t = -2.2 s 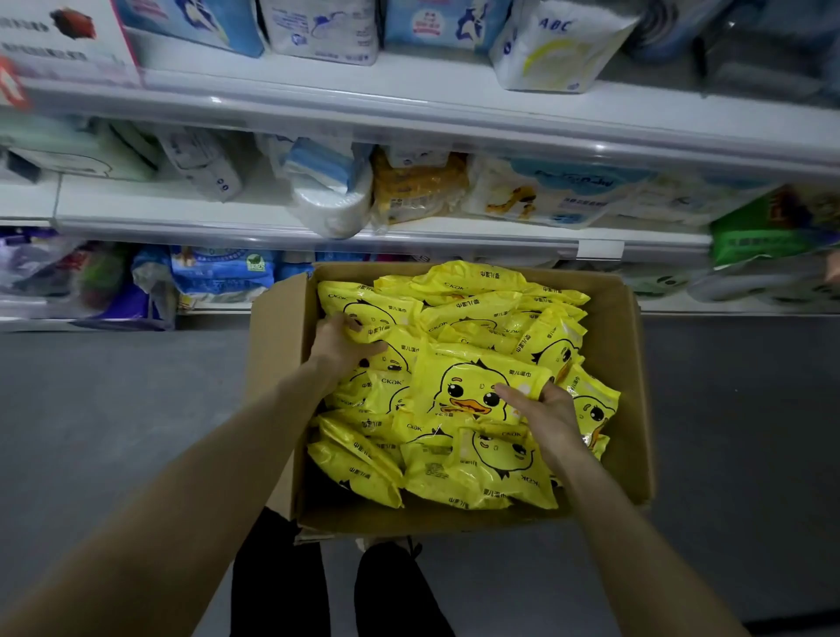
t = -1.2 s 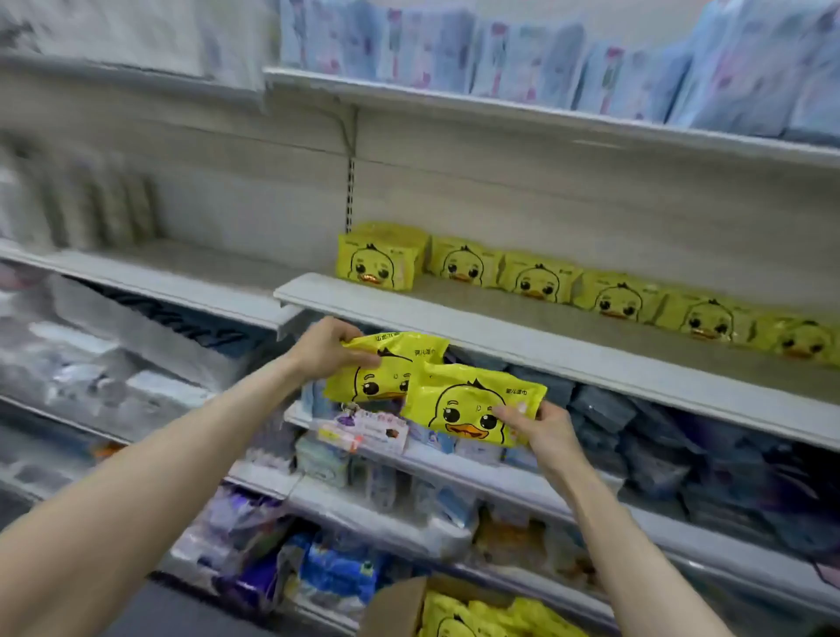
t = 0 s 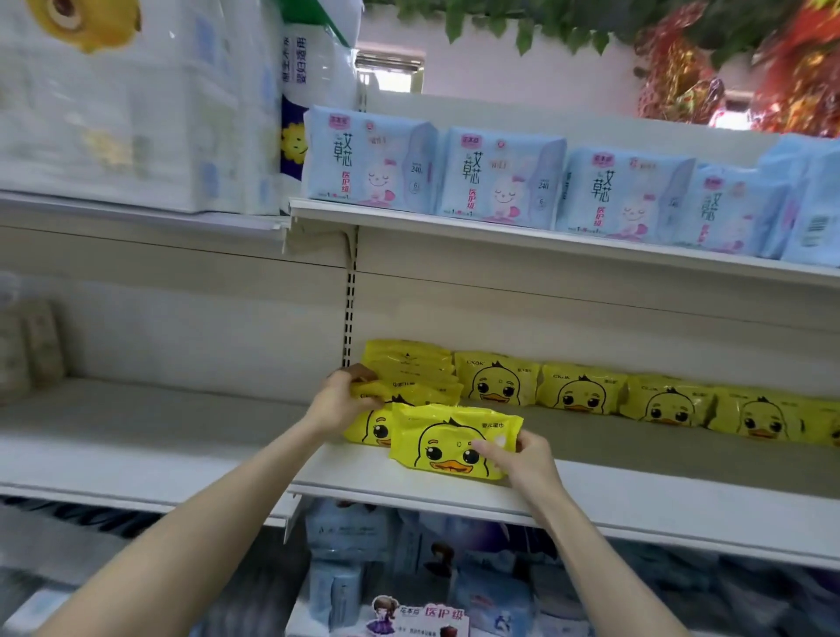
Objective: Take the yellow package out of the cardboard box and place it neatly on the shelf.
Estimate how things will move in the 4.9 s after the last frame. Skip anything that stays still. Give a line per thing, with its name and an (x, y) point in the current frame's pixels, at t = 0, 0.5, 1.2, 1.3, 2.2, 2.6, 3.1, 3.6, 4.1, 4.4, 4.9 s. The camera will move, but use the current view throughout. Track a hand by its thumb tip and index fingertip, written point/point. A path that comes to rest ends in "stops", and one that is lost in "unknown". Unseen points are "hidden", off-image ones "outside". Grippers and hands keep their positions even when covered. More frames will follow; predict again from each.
yellow duck wipes pack: (454, 443) (403, 432) stops
left hand: (382, 402)/(373, 378) (378, 428)/(343, 386) (385, 445)/(359, 394) (385, 443)/(354, 387) (582, 585)/(504, 502) outside outside outside outside outside outside
right hand: (471, 439)/(478, 430) (414, 427)/(431, 432) (403, 452)/(446, 410) (409, 449)/(455, 410) (640, 555)/(640, 512) outside outside outside outside outside outside

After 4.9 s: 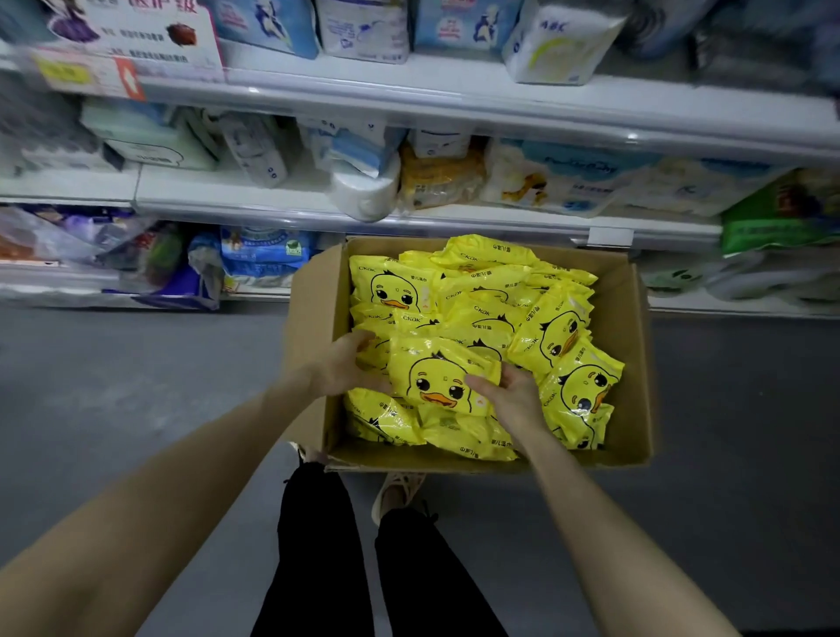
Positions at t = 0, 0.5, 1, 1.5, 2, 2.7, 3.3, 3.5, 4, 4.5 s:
yellow duck wipes pack: (444, 376) (469, 389) (477, 279) outside hidden hidden hidden hidden hidden hidden
yellow duck wipes pack: (383, 415) (388, 421) (357, 333) hidden hidden hidden hidden outside outside outside
left hand: (393, 387)/(375, 335) (368, 407)/(381, 386) (362, 307)/(352, 296) unknown
right hand: (463, 376)/(469, 369) (489, 385)/(494, 381) (504, 273)/(512, 275) outside unknown

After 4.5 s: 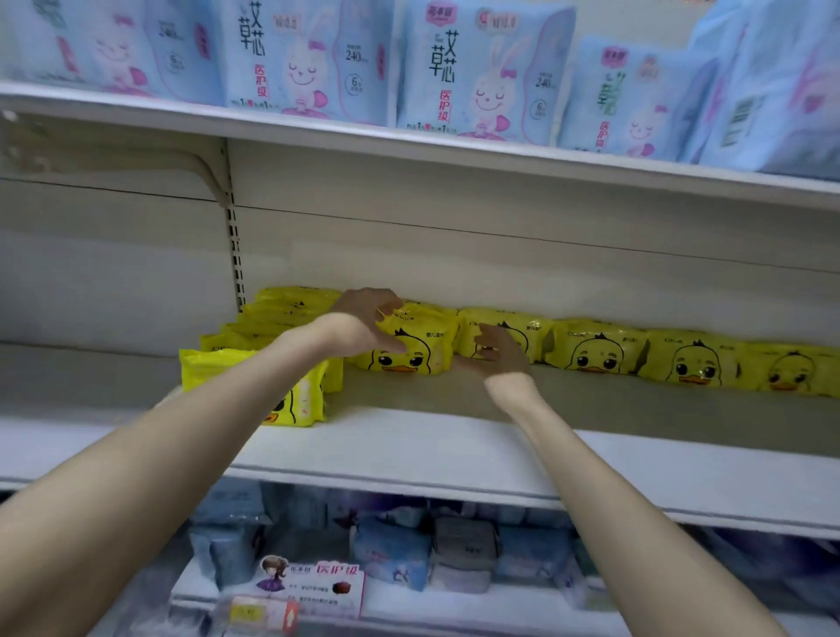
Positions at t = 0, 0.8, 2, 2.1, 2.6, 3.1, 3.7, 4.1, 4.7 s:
left hand: (407, 346)/(403, 304) outside/(558, 621) outside outside outside outside outside outside outside
right hand: (451, 358)/(473, 327) outside/(655, 625) outside outside outside outside outside outside outside

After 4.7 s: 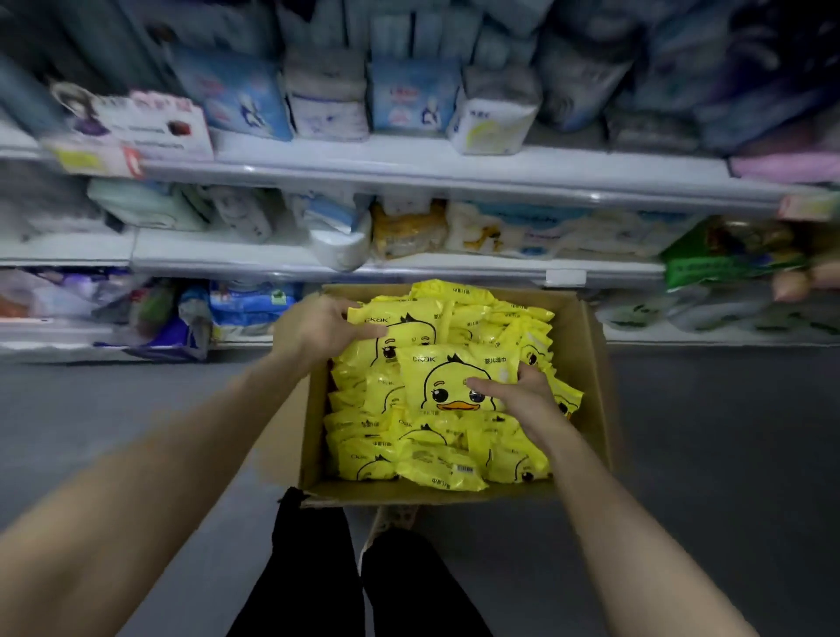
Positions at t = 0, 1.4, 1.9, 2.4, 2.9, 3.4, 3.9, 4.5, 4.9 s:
yellow duck wipes pack: (455, 381) outside outside outside outside outside outside stops
yellow duck wipes pack: (395, 330) outside outside outside hidden hidden hidden hidden hidden
left hand: (399, 322)/(369, 310) outside outside outside outside outside outside (410, 101)/(398, 62) (450, 322)/(431, 291)
right hand: (459, 371)/(491, 354) outside outside outside outside outside outside (506, 91)/(518, 78) (499, 306)/(508, 296)

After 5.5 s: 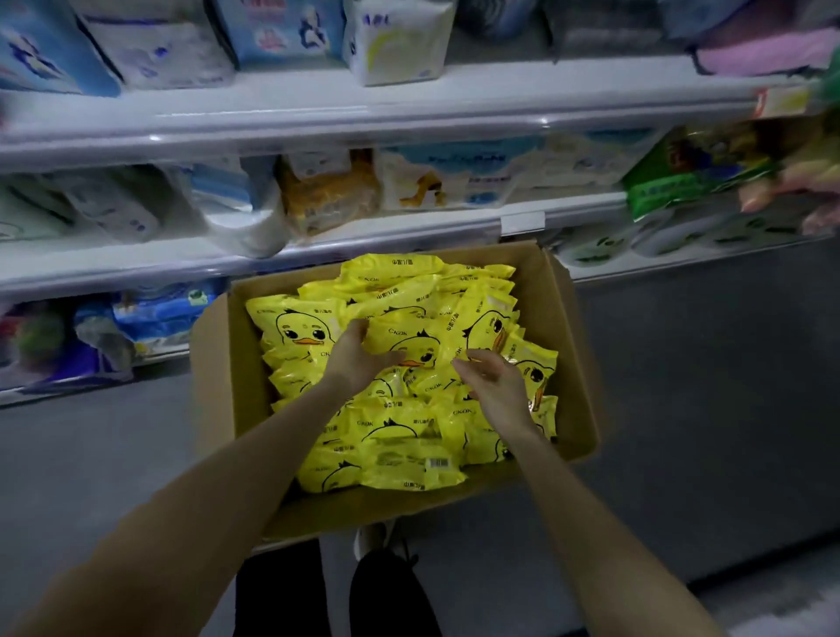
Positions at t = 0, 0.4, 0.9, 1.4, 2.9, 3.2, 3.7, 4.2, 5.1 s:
yellow duck wipes pack: (409, 345) (409, 351) (397, 361) (446, 362) hidden hidden hidden hidden hidden
left hand: (406, 352)/(369, 321) (408, 351)/(386, 339) (383, 358)/(343, 356) (374, 324)/(343, 319) unknown
right hand: (453, 360)/(460, 351) (444, 360)/(453, 351) (423, 356)/(437, 345) (458, 360)/(473, 365) unknown

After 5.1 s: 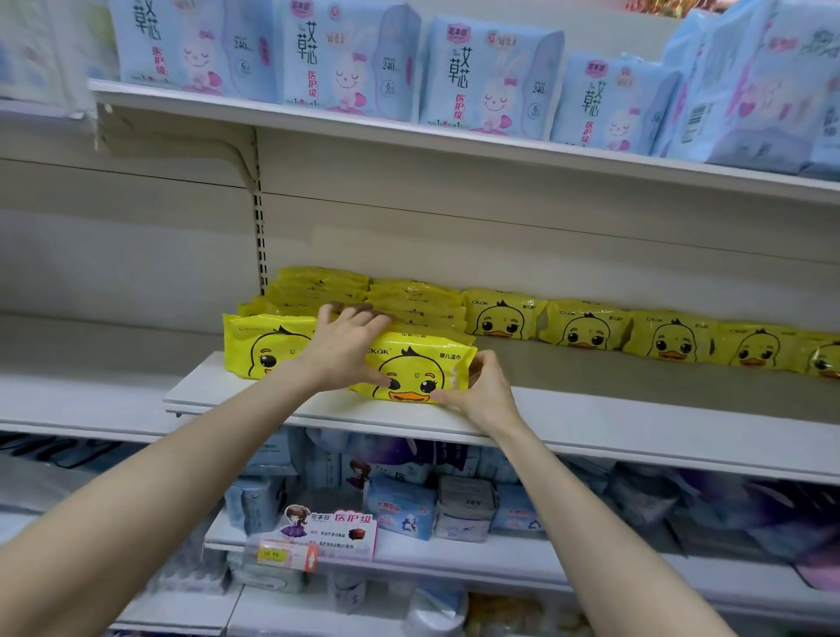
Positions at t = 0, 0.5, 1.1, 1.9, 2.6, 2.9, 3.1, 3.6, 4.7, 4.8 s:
left hand: (399, 377)/(394, 308) (452, 399)/(433, 327) outside/(595, 622) outside outside outside outside outside outside outside
right hand: (427, 391)/(459, 361) (503, 393)/(521, 368) outside/(684, 634) outside outside outside outside outside outside outside

